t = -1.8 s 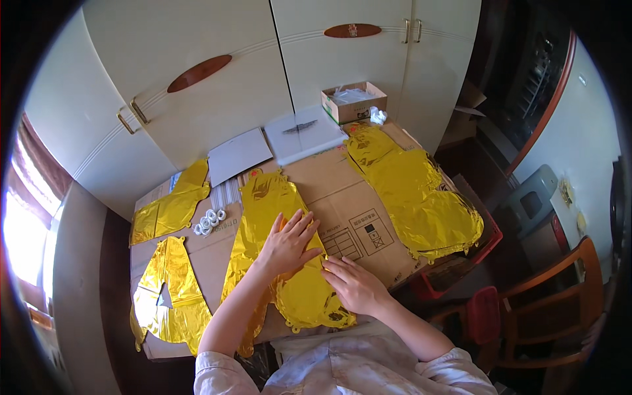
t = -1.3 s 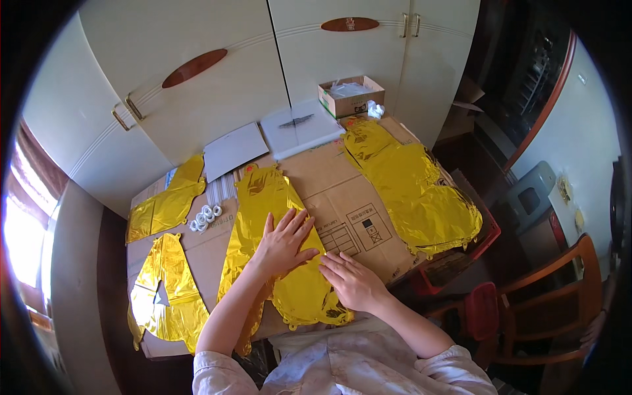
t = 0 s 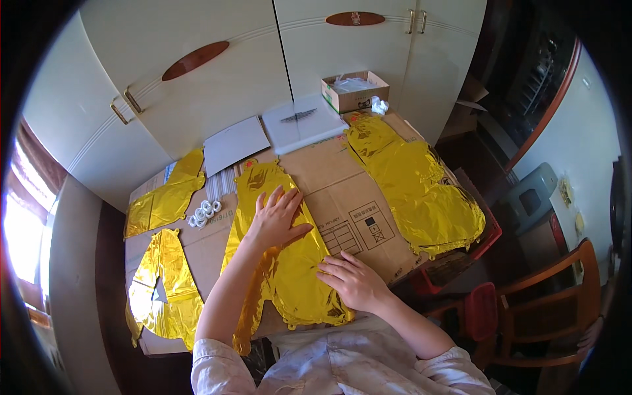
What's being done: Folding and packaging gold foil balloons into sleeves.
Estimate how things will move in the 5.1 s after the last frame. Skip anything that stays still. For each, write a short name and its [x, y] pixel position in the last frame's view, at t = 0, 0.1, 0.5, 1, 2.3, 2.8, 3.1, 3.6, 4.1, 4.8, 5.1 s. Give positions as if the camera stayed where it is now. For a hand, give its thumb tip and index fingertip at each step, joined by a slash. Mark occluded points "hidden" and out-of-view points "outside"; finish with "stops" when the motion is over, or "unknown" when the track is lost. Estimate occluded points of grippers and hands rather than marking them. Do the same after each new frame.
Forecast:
gold foil balloon stack: [283, 249] [283, 249] [284, 251] [287, 249] [287, 249] [287, 247] [290, 245] [293, 246] [300, 252] [307, 248] [302, 247]
left hand: [310, 227]/[298, 193] [309, 224]/[297, 192] [308, 221]/[290, 181] [309, 227]/[292, 181] [312, 223]/[292, 179] [306, 200]/[292, 176] [300, 183]/[287, 165] [287, 177]/[270, 159] [289, 284]/[267, 248] [305, 275]/[285, 235] [299, 271]/[279, 238]
right hand: [334, 283]/[321, 274] [333, 283]/[322, 274] [335, 283]/[322, 275] [325, 220]/[311, 218] [355, 264]/[336, 267] [355, 263]/[336, 268] [356, 263]/[335, 269] [357, 264]/[344, 268] [339, 239]/[336, 213] [335, 235]/[335, 204] [314, 256]/[306, 225]

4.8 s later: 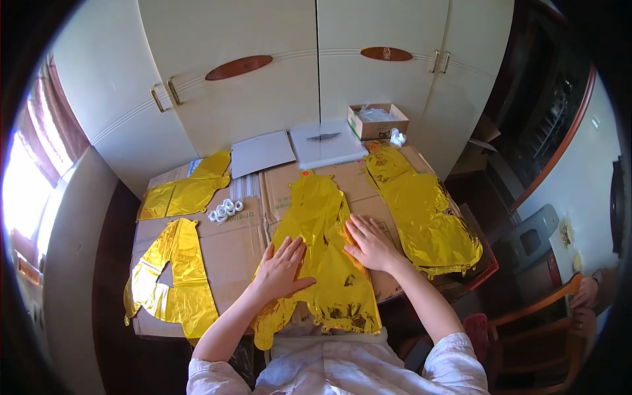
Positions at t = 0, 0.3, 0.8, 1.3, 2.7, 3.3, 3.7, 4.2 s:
left hand: [313, 280]/[299, 241] [307, 276]/[294, 243] [306, 273]/[294, 241] [307, 273]/[295, 241] [315, 333]/[310, 307] [313, 327]/[309, 300] [311, 328]/[306, 298] [312, 326]/[305, 297]
right hand: [345, 248]/[348, 220] [324, 263]/[321, 235] [314, 267]/[310, 247] [325, 260]/[324, 234] unknown

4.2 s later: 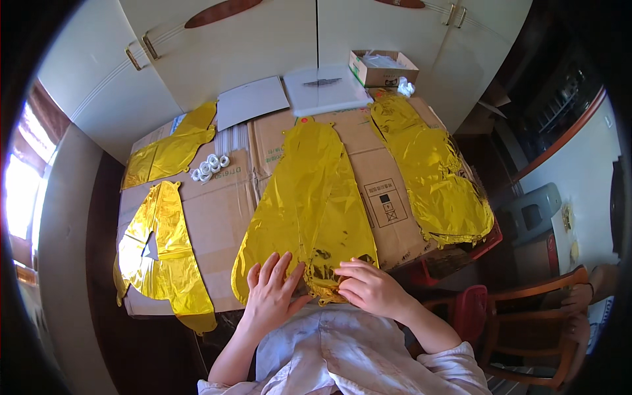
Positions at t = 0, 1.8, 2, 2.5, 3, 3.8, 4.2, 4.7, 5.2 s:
gold foil balloon stack: [309, 217] [319, 216] stops
left hand: [308, 298]/[300, 266] [310, 297]/[311, 270] [311, 300]/[312, 271] [306, 291]/[308, 263] [342, 262]/[362, 242] [342, 263]/[360, 243] [342, 263]/[359, 243] [341, 263]/[356, 240] [355, 265]/[366, 249]
right hand: [341, 294]/[342, 285] [385, 286]/[390, 276] [384, 286]/[389, 278] [394, 284]/[396, 275] [396, 289]/[398, 276] [382, 286]/[381, 268] [378, 273]/[378, 263] [378, 276]/[373, 252] [379, 271]/[375, 257]

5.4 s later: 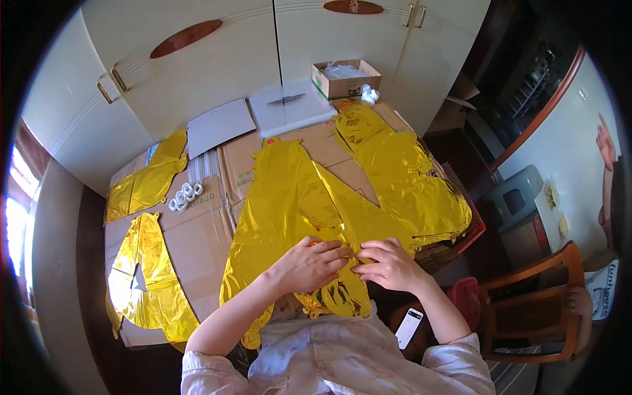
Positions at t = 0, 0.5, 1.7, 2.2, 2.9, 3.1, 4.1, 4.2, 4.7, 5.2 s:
gold foil balloon stack: [298, 232] [298, 232] [307, 232] [315, 230] [315, 231] [315, 230] [313, 230] [314, 231] [313, 230] [307, 231]
right hand: [363, 279]/[357, 271] [369, 283]/[362, 282] [426, 295]/[425, 292] [422, 331]/[423, 320] [409, 335]/[418, 328] [400, 337]/[416, 332] [405, 327]/[416, 315] [405, 329]/[418, 318] [396, 340]/[415, 334] [403, 327]/[416, 320]

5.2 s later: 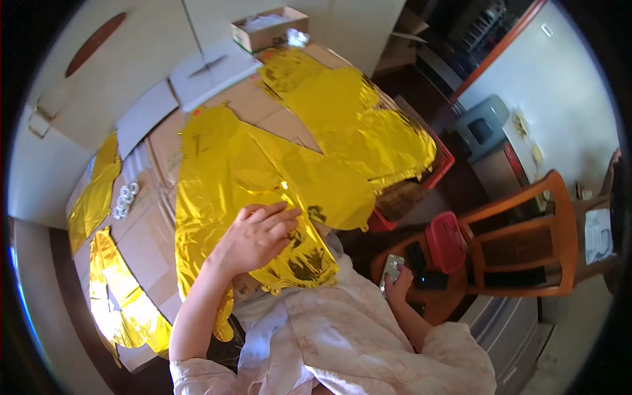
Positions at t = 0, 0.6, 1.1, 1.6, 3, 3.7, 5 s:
gold foil balloon stack: [247, 199] [239, 199] [243, 199] [240, 200] [236, 206] [237, 207] [241, 208]
left hand: [286, 242]/[293, 223] [280, 236]/[278, 209] [267, 224]/[257, 186] [262, 224]/[253, 190] [233, 203]/[226, 177] [258, 187]/[254, 161] [260, 162]/[244, 129]
right hand: [386, 275]/[398, 265] [373, 209]/[389, 191] [368, 214]/[370, 209] [355, 219]/[368, 201] [319, 220]/[309, 210] [274, 199]/[265, 174] [294, 231]/[286, 200]

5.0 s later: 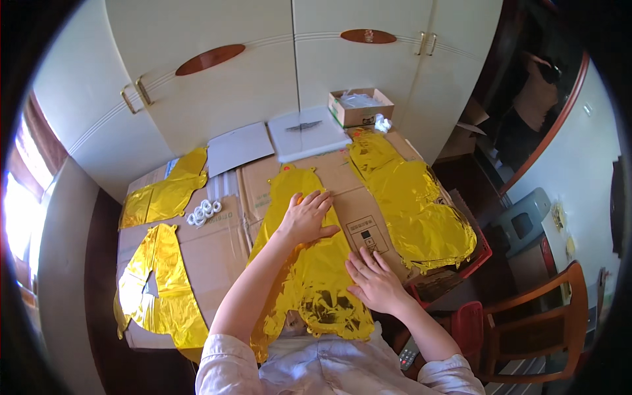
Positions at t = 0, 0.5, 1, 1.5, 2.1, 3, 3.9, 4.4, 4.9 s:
left hand: [336, 227]/[329, 195] [238, 309]/[218, 292] [253, 323]/[237, 320] [308, 316]/[300, 309] [348, 295]/[339, 296] [288, 253]/[276, 220] unknown
right hand: [349, 290]/[349, 263] [344, 272]/[342, 242] [332, 274]/[328, 250] [334, 274]/[328, 251] [327, 267]/[327, 250] [335, 267]/[326, 265] [339, 268]/[330, 264] [340, 269]/[330, 264] [327, 274]/[316, 266]

